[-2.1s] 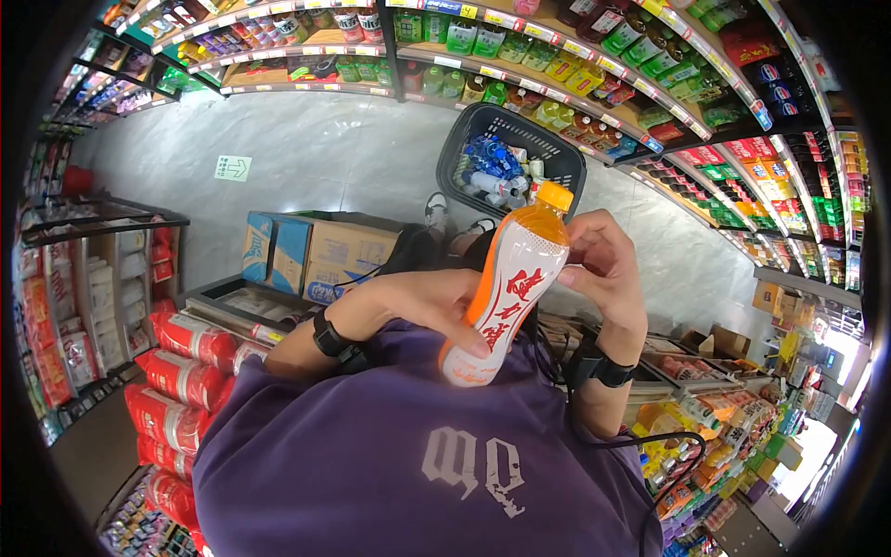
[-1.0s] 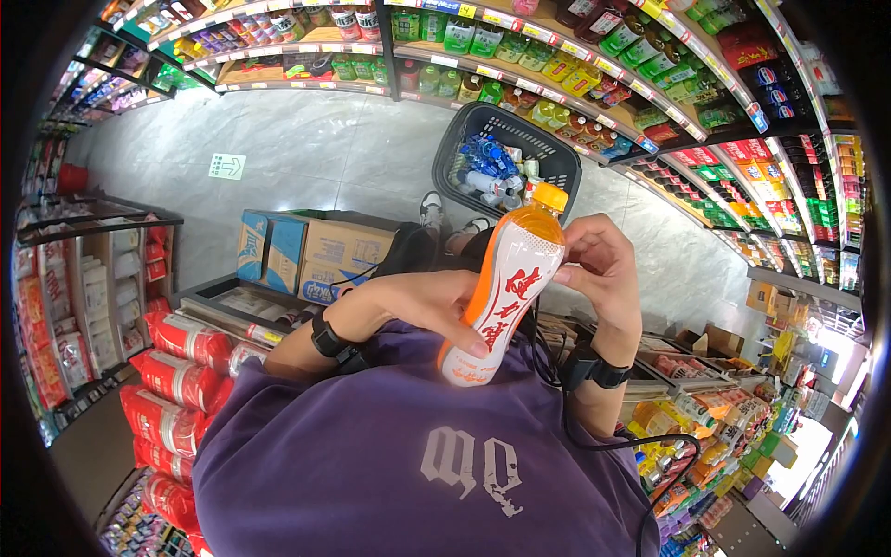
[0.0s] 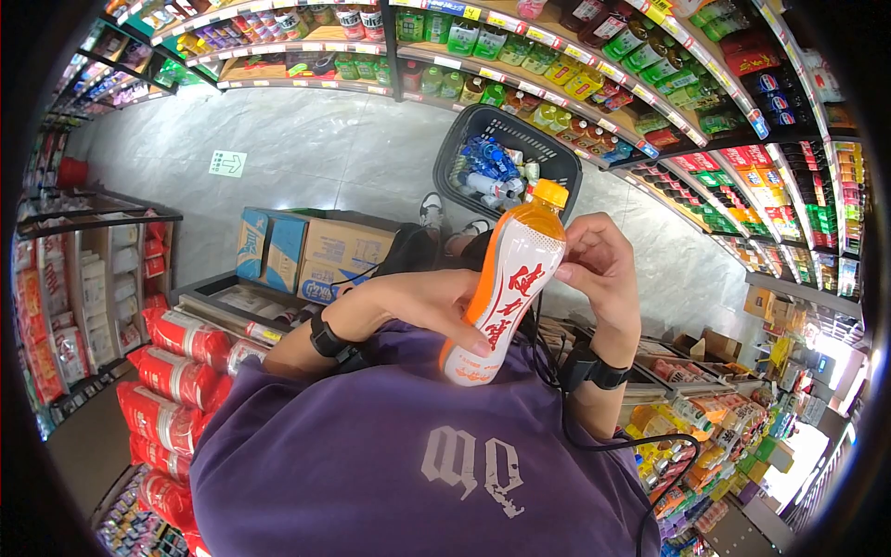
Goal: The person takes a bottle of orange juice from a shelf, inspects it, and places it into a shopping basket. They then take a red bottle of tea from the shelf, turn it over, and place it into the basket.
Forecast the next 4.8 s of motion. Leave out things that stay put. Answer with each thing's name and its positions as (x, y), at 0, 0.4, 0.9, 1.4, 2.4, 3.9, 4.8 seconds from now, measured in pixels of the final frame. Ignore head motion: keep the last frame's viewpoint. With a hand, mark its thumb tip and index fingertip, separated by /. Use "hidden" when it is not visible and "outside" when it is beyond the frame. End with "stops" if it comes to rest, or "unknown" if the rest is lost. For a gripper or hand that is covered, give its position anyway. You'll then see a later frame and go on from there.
orange drink bottle with yellow cap: (508, 284) (508, 282) (510, 286) (511, 286) (500, 264) (506, 236) (538, 232)
right hand: (554, 272)/(569, 236) (554, 269)/(568, 234) (560, 268)/(571, 239) (564, 261)/(572, 242) (557, 268)/(559, 233) (545, 273)/(544, 217) (544, 274)/(546, 214)

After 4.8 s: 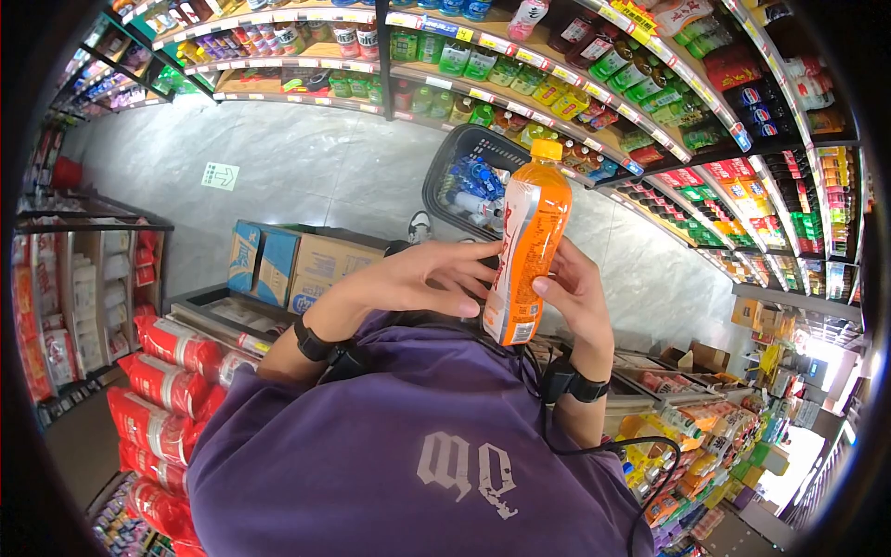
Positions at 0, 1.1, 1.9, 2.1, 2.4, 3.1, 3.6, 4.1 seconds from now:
orange drink bottle with yellow cap: (525, 245) (513, 246) (513, 249) (512, 248) (511, 248) (505, 250) stops
left hand: (471, 313)/(506, 244) (470, 295)/(495, 241) (472, 297)/(495, 246) (471, 292)/(494, 246) (470, 293)/(495, 245) (465, 298)/(489, 249) stops
right hand: (531, 284)/(532, 229) (514, 280)/(515, 233) (515, 281)/(514, 238) (516, 278)/(515, 236) (517, 278)/(515, 238) (518, 283)/(515, 238) stops

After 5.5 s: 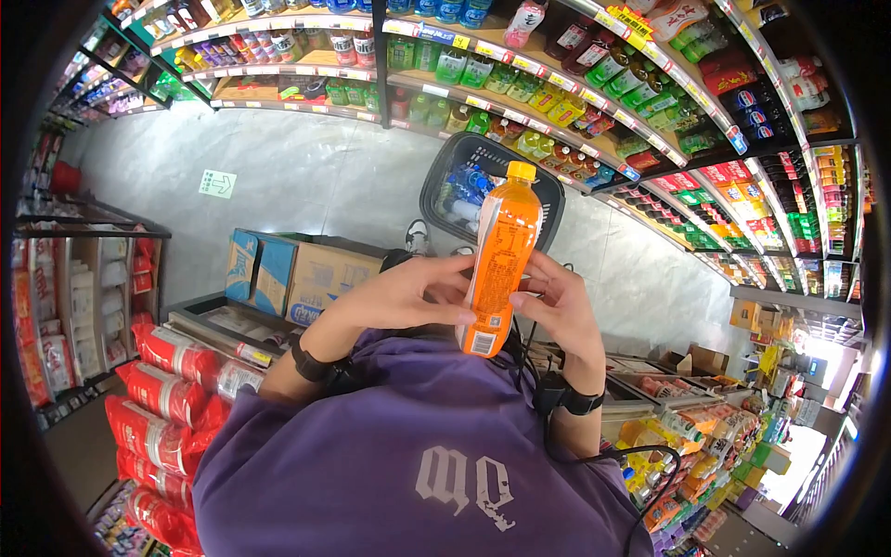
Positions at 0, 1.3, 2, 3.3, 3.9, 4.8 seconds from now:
right hand: (512, 300)/(510, 253) (516, 298)/(512, 251) (515, 300)/(512, 253) (521, 277)/(515, 260) (519, 291)/(516, 258) (526, 282)/(521, 260)

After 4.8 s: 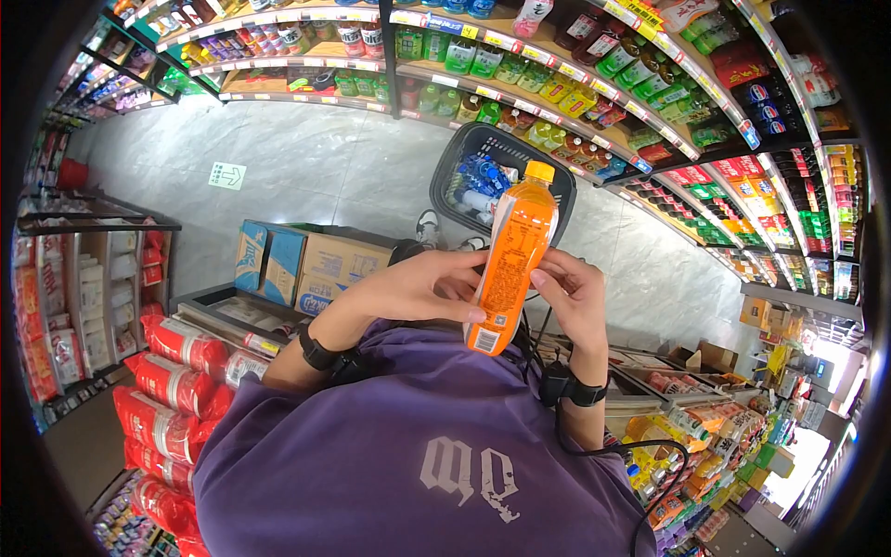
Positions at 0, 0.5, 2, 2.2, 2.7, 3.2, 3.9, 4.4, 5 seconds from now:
orange drink bottle with yellow cap: (512, 259) (468, 253) (375, 240) (373, 240) (368, 244) (353, 244) (386, 218) (337, 179) (591, 194)
left hand: (481, 320)/(506, 256) (458, 298)/(495, 258) (327, 195)/(457, 191) (317, 197)/(455, 187) (308, 260)/(467, 183) (346, 302)/(386, 254) (409, 233)/(375, 189) (394, 197)/(360, 160) (571, 252)/(570, 186)
right hand: (533, 274)/(529, 251) (530, 296)/(517, 263) (522, 283)/(514, 246) (523, 281)/(514, 245) (529, 280)/(521, 249) (549, 264)/(540, 238) (553, 257)/(544, 237) (548, 267)/(544, 241) (599, 272)/(591, 195)

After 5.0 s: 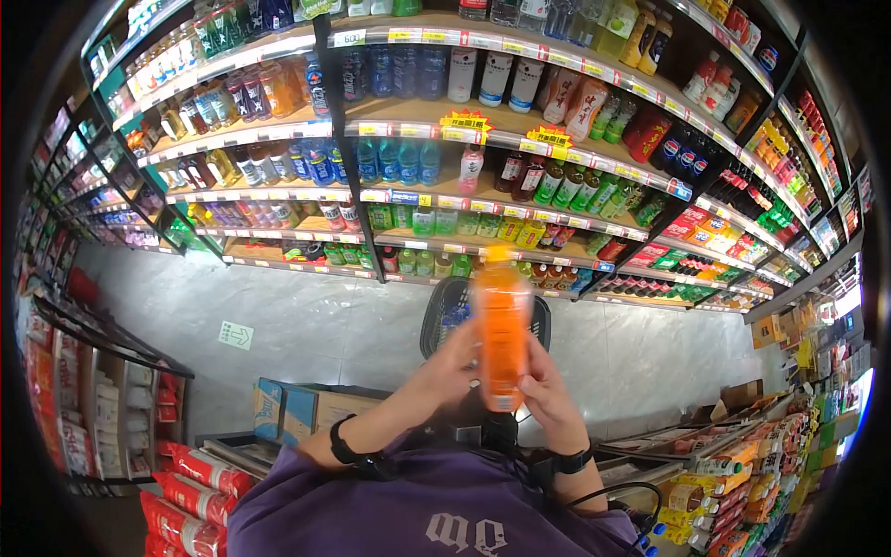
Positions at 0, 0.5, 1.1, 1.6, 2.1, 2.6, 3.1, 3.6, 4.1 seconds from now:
orange drink bottle with yellow cap: (501, 329) (613, 337) (537, 353) (491, 350) (357, 352) (373, 362) (474, 326) (547, 337) (515, 367)
left hand: (488, 371)/(486, 328) (437, 459)/(468, 415) (425, 452)/(451, 412) (433, 407)/(439, 346) (348, 361)/(378, 344) (348, 353)/(395, 333) (393, 350)/(435, 320) (377, 320)/(395, 324) (409, 278)/(417, 286)
right hand: (517, 379)/(511, 327) (618, 366)/(585, 329) (522, 384)/(515, 350) (490, 370)/(480, 347) (496, 387)/(469, 371) (489, 395)/(474, 371) (530, 358)/(504, 320) (553, 328)/(541, 329) (521, 355)/(512, 358)

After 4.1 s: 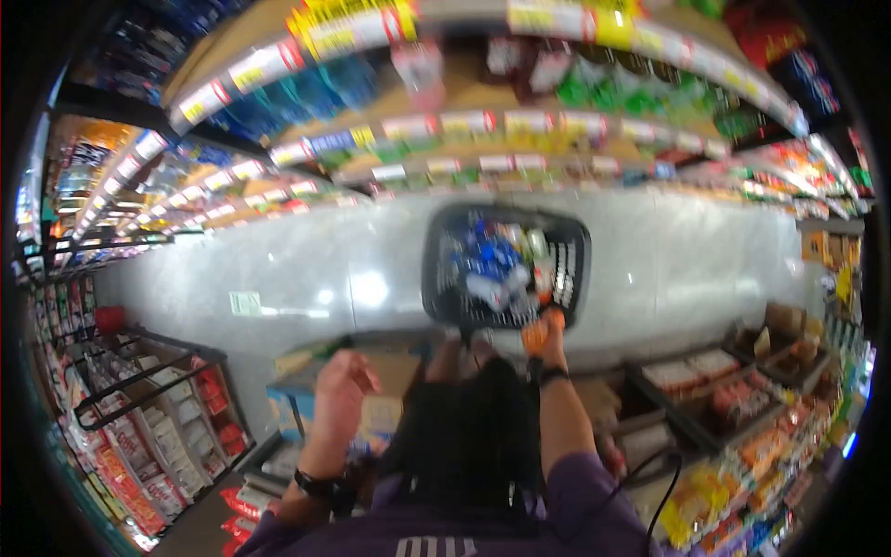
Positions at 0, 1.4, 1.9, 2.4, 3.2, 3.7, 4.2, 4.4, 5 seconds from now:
orange drink bottle with yellow cap: (542, 331) outside (745, 277) outside outside outside outside outside outside
left hand: (337, 362)/(354, 365) (180, 320)/(199, 310) (210, 329)/(230, 327) (293, 536)/(353, 533) outside outside outside outside outside/(391, 556)
right hand: (550, 313)/(538, 319) outside (805, 297)/(726, 202) outside/(473, 555) outside outside outside outside outside

